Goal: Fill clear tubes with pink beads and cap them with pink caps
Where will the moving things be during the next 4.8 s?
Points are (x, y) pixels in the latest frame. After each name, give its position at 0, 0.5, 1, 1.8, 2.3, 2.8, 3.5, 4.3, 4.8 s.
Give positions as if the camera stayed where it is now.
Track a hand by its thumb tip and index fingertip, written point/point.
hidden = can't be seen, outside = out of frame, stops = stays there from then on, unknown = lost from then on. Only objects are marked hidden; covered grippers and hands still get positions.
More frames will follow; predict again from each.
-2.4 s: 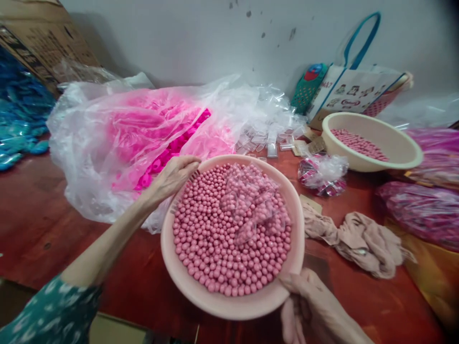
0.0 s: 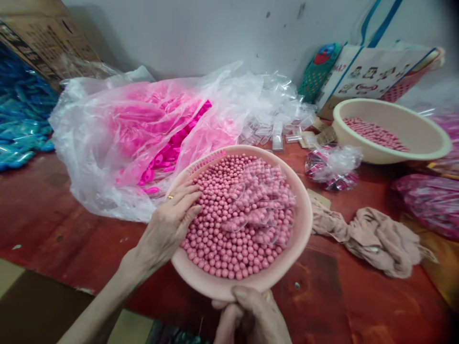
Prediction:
pink plastic basket of beads: (237, 223) (232, 203) (231, 206) (235, 205) (235, 205) (235, 205) (235, 202) (266, 236) (255, 236)
small clear plastic tube: hidden hidden hidden (287, 143) (277, 147) (221, 227) (240, 282) (426, 243) (326, 233)
left hand: (199, 206)/(203, 193) (206, 170)/(213, 172) (204, 194)/(217, 187) (202, 194)/(213, 191) (214, 195)/(216, 170) (183, 185)/(183, 173) (181, 171)/(181, 171) (197, 237)/(200, 235) (199, 204)/(191, 212)
right hand: (238, 282)/(214, 304) (195, 249)/(170, 252) (299, 306)/(284, 308) (275, 155)/(278, 149) (281, 127)/(277, 156) (215, 214)/(229, 242) (243, 289)/(235, 255) outside/(418, 232) (333, 228)/(326, 217)

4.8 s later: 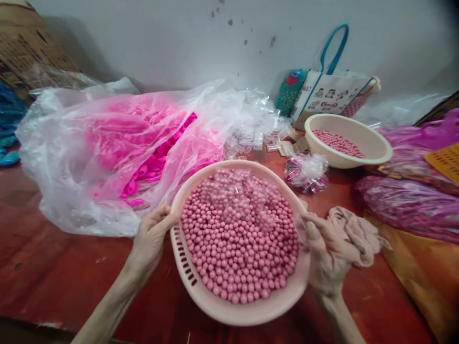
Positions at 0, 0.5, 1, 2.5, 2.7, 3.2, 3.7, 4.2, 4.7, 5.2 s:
small clear plastic tube: (301, 232) (282, 232) (265, 232) (258, 251) (249, 242) (246, 241) (247, 250) (249, 244) (263, 191) hidden
left hand: (185, 213)/(178, 223) (178, 252)/(171, 244) (217, 275)/(233, 242) (233, 261)/(245, 242) (245, 255)/(249, 240) (247, 251)/(245, 254) (240, 257)/(244, 258) (244, 251)/(247, 250) (227, 223)/(232, 218) (238, 216)/(237, 225)
right hand: (306, 227)/(301, 218) (273, 218)/(293, 232) (292, 243)/(277, 240) (285, 255)/(266, 250) (263, 245)/(259, 254) (253, 255)/(250, 260) (248, 263)/(254, 259) (254, 248)/(248, 242) (264, 190)/(261, 189) (264, 213)/(263, 212)

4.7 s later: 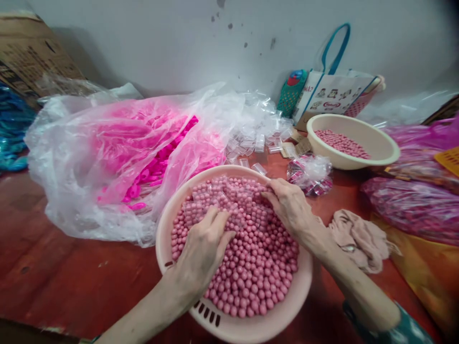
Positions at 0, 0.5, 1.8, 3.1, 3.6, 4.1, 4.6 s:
small clear plastic tube: hidden hidden hidden (277, 237) (254, 243) (253, 249) (256, 248)
left hand: (227, 228)/(233, 223) (238, 221)/(237, 230) (241, 263)/(246, 261) (229, 290)/(256, 262) (249, 257)/(249, 239) (256, 257)/(257, 256) (242, 256)/(250, 247)
right hand: (265, 193)/(261, 192) (265, 217)/(264, 215) unknown

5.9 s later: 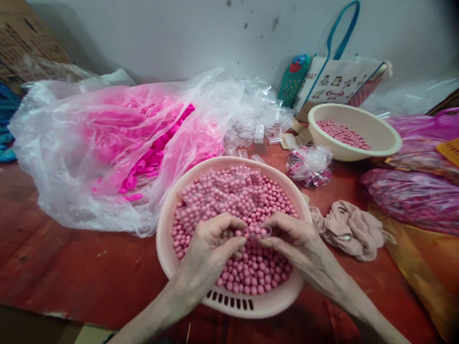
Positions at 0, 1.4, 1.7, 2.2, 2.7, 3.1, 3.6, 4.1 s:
small clear plastic tube: (257, 232) (250, 256) (248, 250) (272, 208) (259, 181) hidden hidden hidden
small clear plastic tube: hidden hidden hidden hidden hidden hidden (258, 157) (299, 187)
left hand: (244, 239)/(249, 232) (250, 270)/(256, 270) (247, 259)/(252, 253) (242, 242)/(244, 243) (235, 240)/(239, 245) (173, 234)/(173, 228) (179, 220)/(182, 218) (206, 239)/(215, 242)
right hand: (263, 239)/(260, 234) (258, 269)/(251, 253) (263, 242)/(266, 239) (276, 210)/(271, 205) (263, 185)/(255, 179) (297, 190)/(291, 186) (254, 156)/(255, 154) (293, 197)/(294, 191)

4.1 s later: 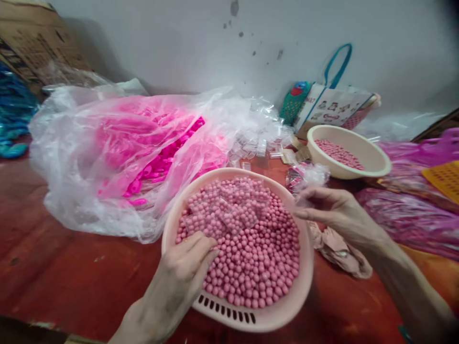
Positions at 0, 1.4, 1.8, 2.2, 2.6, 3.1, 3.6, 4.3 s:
small clear plastic tube: (303, 202) (252, 242) (250, 252) (249, 250) (261, 245) (273, 196) hidden hidden
left hand: (213, 247)/(222, 251) (252, 253)/(246, 258) (240, 256)/(245, 261) (237, 260)/(243, 252) (245, 254)/(251, 241) (242, 255)/(249, 248) (217, 249)/(225, 245) (176, 217)/(178, 208)
right hand: (297, 211)/(297, 206) (254, 259)/(257, 251) (255, 262)/(246, 250) (266, 256)/(272, 256) (271, 244)/(266, 239) (274, 192)/(271, 194) (301, 213)/(297, 212) (290, 201)/(283, 200)

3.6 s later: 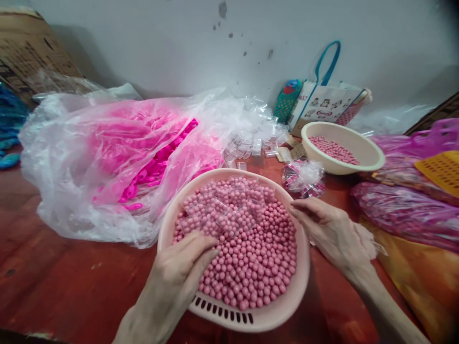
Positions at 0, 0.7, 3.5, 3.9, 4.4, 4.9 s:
bunch of bright pink caps: hidden hidden (140, 139) (242, 226) (243, 246) (239, 251)
left hand: (211, 250)/(219, 246) (170, 220)/(172, 211) (133, 124)/(157, 121) (246, 227)/(237, 203) (230, 247)/(231, 224) (149, 259)/(145, 237)
right hand: (295, 210)/(291, 209) (284, 199)/(279, 198) (172, 155)/(149, 137) (257, 259)/(256, 213) (277, 254)/(263, 227) (267, 224)/(264, 213)

